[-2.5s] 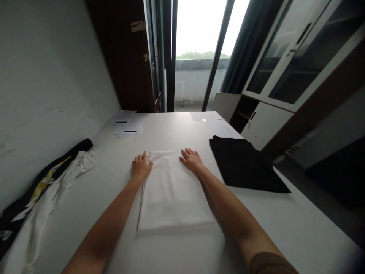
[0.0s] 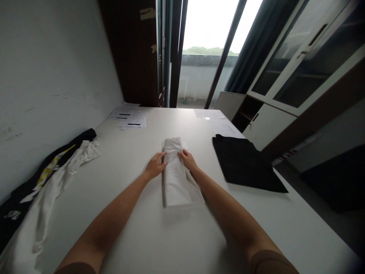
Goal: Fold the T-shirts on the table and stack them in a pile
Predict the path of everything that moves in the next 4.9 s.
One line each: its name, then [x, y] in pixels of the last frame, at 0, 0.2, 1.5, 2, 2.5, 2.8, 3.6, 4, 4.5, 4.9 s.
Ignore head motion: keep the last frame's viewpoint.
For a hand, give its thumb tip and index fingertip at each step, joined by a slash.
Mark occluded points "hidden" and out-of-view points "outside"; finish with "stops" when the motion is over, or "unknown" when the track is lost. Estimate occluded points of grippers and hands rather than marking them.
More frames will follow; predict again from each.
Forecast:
folded white T-shirt: [177, 175] [177, 176] [265, 159] [250, 159] [248, 161] [245, 160] stops
left hand: [166, 163]/[167, 153] [168, 165]/[170, 157] [167, 163]/[170, 163] stops
right hand: [179, 153]/[176, 152] [177, 153]/[176, 153] [256, 134]/[256, 135] [247, 145]/[249, 147] [237, 153]/[236, 147] [223, 157]/[221, 151] [242, 154]/[244, 150] [238, 145]/[243, 144] [218, 157]/[217, 151] [244, 177]/[242, 168]

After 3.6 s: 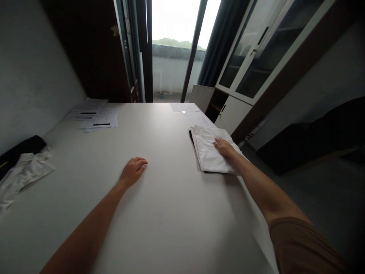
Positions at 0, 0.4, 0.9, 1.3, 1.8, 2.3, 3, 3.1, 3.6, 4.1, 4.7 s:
thin off-white T-shirt: [24, 173] [24, 173] [24, 173] [24, 173] [24, 173] outside outside outside [76, 258] outside outside
left hand: [144, 165]/[148, 165] [145, 165]/[148, 165] [144, 165]/[148, 164] [144, 166]/[148, 166] [143, 167]/[146, 166] [59, 182]/[59, 172] [95, 169]/[94, 163] [117, 166]/[117, 160] [141, 178]/[144, 169] [152, 179]/[147, 162] [140, 171]/[140, 162]
right hand: [216, 143]/[217, 139] [212, 136]/[215, 134] [196, 150]/[194, 144] [219, 165]/[217, 157] [204, 159]/[204, 153] [160, 161]/[159, 155] [156, 162]/[154, 157] [157, 163]/[154, 158] [157, 164]/[155, 156] [159, 164]/[158, 165] [152, 167]/[150, 167]

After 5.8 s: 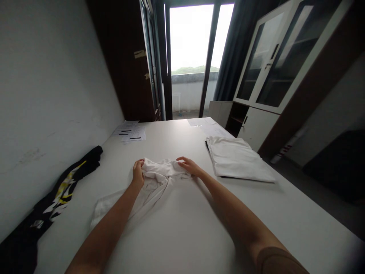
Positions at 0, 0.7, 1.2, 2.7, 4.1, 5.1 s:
thin off-white T-shirt: [147, 190] [147, 192] [149, 191] [143, 213] [144, 182] [143, 185]
left hand: [142, 162]/[145, 160] [146, 162]/[144, 163] [147, 164]/[147, 161] [170, 194]/[172, 190] [141, 151]/[145, 149] [144, 154]/[146, 157]
right hand: [178, 163]/[177, 163] [183, 164]/[185, 164] unknown

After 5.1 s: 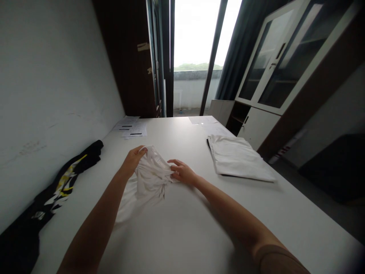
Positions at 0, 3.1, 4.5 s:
thin off-white T-shirt: [147, 180] [162, 225] [162, 201]
left hand: [148, 149]/[150, 152] [127, 146]/[125, 147] [149, 146]/[148, 148]

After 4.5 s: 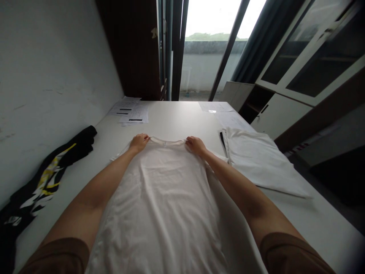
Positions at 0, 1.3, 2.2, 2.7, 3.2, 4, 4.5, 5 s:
thin off-white T-shirt: [163, 204] [166, 206] [168, 208] [168, 210] [169, 212] [169, 208] [167, 201] [168, 201]
left hand: [149, 138]/[149, 140] [204, 172]/[201, 159] [203, 171]/[200, 158] [205, 177]/[204, 165] [207, 180]/[206, 166] [204, 166]/[203, 157] [202, 151]/[199, 143] [201, 149]/[197, 140]
right hand: [186, 142]/[187, 144] [218, 156]/[219, 157] [219, 151]/[216, 147] [216, 152]/[219, 148] [213, 154]/[213, 148] [220, 155]/[214, 151] [222, 151]/[220, 144] [230, 149]/[225, 144]

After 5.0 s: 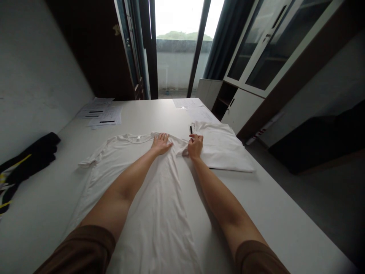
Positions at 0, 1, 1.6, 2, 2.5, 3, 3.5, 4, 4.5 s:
left hand: [172, 143]/[168, 135] [118, 149]/[116, 141] [82, 149]/[82, 150] [82, 147]/[79, 146] [110, 150]/[109, 144] [93, 153]/[92, 146] [79, 156]/[79, 155] [107, 151]/[105, 145] [129, 162]/[127, 153]
right hand: [193, 139]/[190, 136] [177, 147]/[179, 141] [176, 146]/[176, 143] [176, 146]/[176, 144] [175, 147]/[175, 144] [176, 147]/[176, 143] [174, 146]/[175, 144] [175, 147]/[175, 144] [163, 155]/[163, 148]

